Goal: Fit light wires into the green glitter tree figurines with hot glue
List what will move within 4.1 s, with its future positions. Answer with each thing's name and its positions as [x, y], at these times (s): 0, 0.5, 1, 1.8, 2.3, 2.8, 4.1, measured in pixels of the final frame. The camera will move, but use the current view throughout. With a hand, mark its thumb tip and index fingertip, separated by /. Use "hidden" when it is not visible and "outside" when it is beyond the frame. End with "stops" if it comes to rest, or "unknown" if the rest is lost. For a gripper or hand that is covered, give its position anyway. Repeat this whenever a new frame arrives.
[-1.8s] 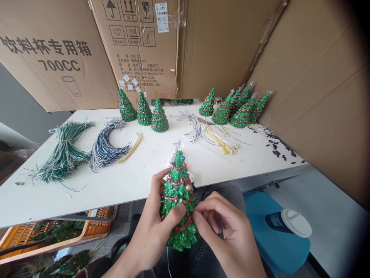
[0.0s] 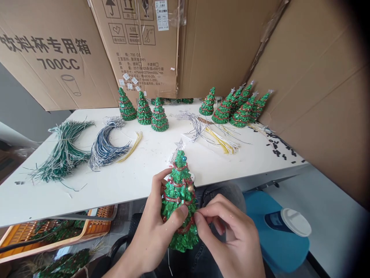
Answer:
green glitter tree figurine: [180, 203] [179, 202] [180, 203] [181, 204] [181, 203] [181, 204] [170, 203]
left hand: [182, 200]/[172, 172] [183, 199]/[172, 172] [182, 199]/[172, 172] [184, 200]/[175, 173] [183, 197]/[175, 172] [184, 198]/[176, 172] [161, 192]/[156, 161]
right hand: [198, 210]/[198, 226] [200, 212]/[196, 222] [205, 213]/[201, 224] [201, 209]/[196, 217] [201, 208]/[196, 215] [204, 209]/[199, 221] [259, 172]/[273, 189]

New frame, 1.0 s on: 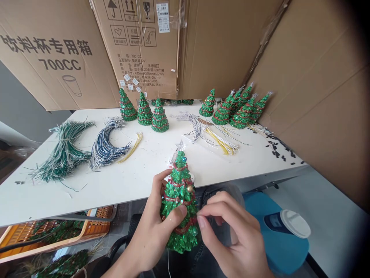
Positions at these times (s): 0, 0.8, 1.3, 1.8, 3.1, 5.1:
green glitter tree figurine: [180, 204] [181, 204] [181, 203] [181, 204] [170, 203] [178, 196]
left hand: [182, 200]/[172, 173] [184, 200]/[175, 173] [183, 198]/[175, 173] [184, 199]/[176, 173] [161, 192]/[157, 162] [159, 180]/[162, 171]
right hand: [205, 213]/[201, 224] [201, 210]/[196, 218] [201, 209]/[196, 216] [204, 209]/[199, 221] [259, 173]/[272, 190] outside/[199, 188]

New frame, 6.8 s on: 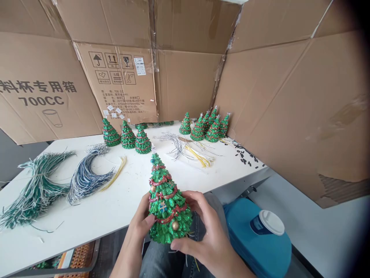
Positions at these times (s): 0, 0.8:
green glitter tree figurine: [166, 202] [162, 213]
right hand: [167, 243]/[179, 196] [160, 276]/[172, 207]

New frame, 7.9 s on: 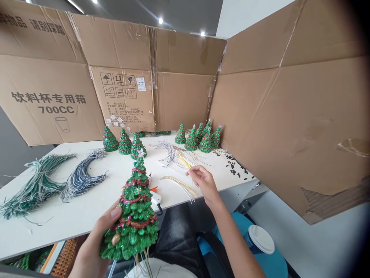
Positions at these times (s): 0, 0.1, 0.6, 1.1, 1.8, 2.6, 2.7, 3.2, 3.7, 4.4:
green glitter tree figurine: hidden [135, 214] [136, 212] [145, 211] [154, 218] [155, 220] [155, 219] [152, 219] [146, 214] [139, 207]
yellow and white light wire: [187, 166] [187, 166] [194, 167] [208, 170] [199, 188] [194, 195] [195, 194] [214, 203] [199, 234] [186, 234]
right hand: [187, 169]/[187, 171] [188, 168]/[189, 171] [190, 174]/[191, 173] [195, 182]/[196, 183] [194, 192]/[193, 194] [191, 198]/[190, 201] [190, 197]/[190, 200] [192, 208]/[189, 210] [183, 231]/[177, 236] [166, 227]/[159, 232]

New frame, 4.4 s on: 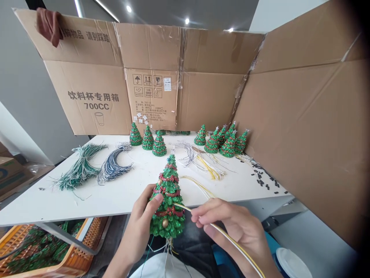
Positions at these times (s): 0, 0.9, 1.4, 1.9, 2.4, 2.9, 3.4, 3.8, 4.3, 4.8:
green glitter tree figurine: [169, 199] [186, 185] [186, 182] [189, 180] [189, 168] [184, 176] [183, 177] [186, 178] [179, 177] [179, 178]
yellow and white light wire: [227, 236] [243, 193] [223, 194] [213, 176] [166, 163] [152, 177] [156, 153] [160, 152] [168, 160] [173, 164]
left hand: [160, 189]/[162, 186] [175, 175]/[181, 176] [182, 176]/[181, 184] [183, 172]/[188, 174] [180, 160]/[188, 163] [175, 172]/[185, 172] [175, 172]/[183, 175] [178, 173]/[184, 177] [170, 172]/[177, 173] [172, 171]/[178, 172]
right hand: [202, 223]/[198, 227] [215, 181]/[206, 179] [201, 185]/[194, 186] [202, 177]/[199, 172] [199, 191]/[187, 179] [189, 197]/[179, 188] [191, 194]/[178, 188] [196, 192]/[187, 198] [191, 192]/[185, 195] [196, 192]/[189, 191]

